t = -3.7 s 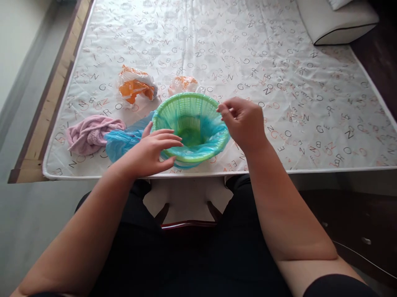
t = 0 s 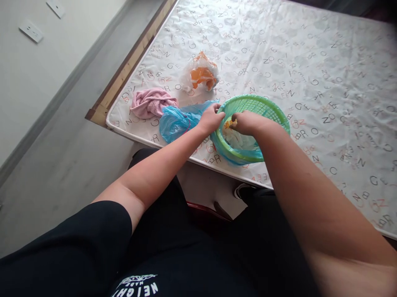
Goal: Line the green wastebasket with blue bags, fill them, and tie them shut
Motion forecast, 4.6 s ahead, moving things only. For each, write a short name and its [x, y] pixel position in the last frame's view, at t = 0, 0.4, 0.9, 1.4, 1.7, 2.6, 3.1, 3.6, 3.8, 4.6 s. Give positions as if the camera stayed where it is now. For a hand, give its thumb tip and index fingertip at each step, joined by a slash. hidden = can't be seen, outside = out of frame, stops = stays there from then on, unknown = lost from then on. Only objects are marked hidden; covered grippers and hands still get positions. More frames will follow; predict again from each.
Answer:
green wastebasket: [251, 134] [254, 131] [278, 140] [297, 133] stops
blue drawstring bag: [247, 144] [248, 140] [248, 139] [249, 138] [252, 131] [258, 125] [266, 119] [265, 119] [267, 119] [272, 123]
white and orange plastic bag: [239, 138] [252, 129] stops
left hand: [221, 115]/[224, 110] [222, 109]/[221, 107] [215, 128]/[212, 126] [211, 119]/[207, 117] [211, 107]/[210, 111] [216, 105]/[218, 110] [219, 98]/[220, 100] [226, 107]/[227, 96] [217, 103]/[215, 95] [279, 156]/[272, 159]
right hand: [229, 128]/[232, 126] [262, 126]/[258, 121] [283, 136]/[275, 140] [257, 154]/[256, 152] [262, 149]/[262, 147] [281, 139]/[286, 136] [296, 134]/[302, 132] [286, 134]/[294, 133] [314, 128]/[306, 134] [323, 139]/[287, 136]

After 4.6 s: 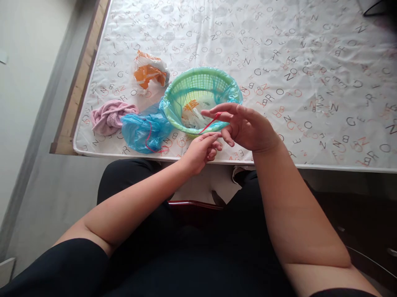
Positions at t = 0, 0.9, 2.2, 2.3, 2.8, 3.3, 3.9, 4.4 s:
green wastebasket: [202, 102] [202, 102] [195, 101] [197, 102] [194, 99] [180, 105] [182, 103] [184, 99]
blue drawstring bag: [202, 103] [198, 101] [197, 106] [198, 105] [194, 104] [176, 110] [176, 108] [179, 105]
left hand: [222, 133]/[221, 138] [185, 115]/[183, 105] [188, 131]/[190, 130] [180, 126]/[182, 126] [167, 109]/[163, 116] [150, 110]/[148, 111] stops
right hand: [233, 105]/[214, 112] [230, 99]/[219, 108] [243, 97]/[242, 101] [242, 103]/[243, 103] [225, 113]/[223, 115] [208, 124]/[208, 125] [202, 125]/[206, 126] [215, 118]/[216, 117]

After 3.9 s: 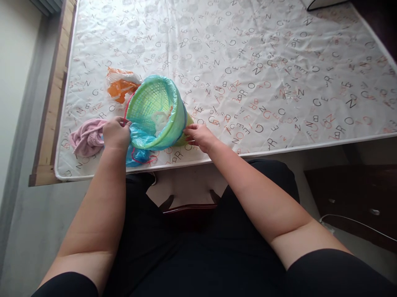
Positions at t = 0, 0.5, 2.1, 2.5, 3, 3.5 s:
green wastebasket: [157, 113] [157, 110] [171, 111] [169, 112] [164, 111] [164, 111]
blue drawstring bag: [154, 118] [156, 115] [175, 115] [173, 116] [170, 115] [176, 114]
right hand: [182, 130]/[186, 130] [192, 122]/[192, 121] [207, 118]/[213, 114] [203, 115]/[213, 104] [198, 110]/[203, 97] [197, 112]/[197, 106]

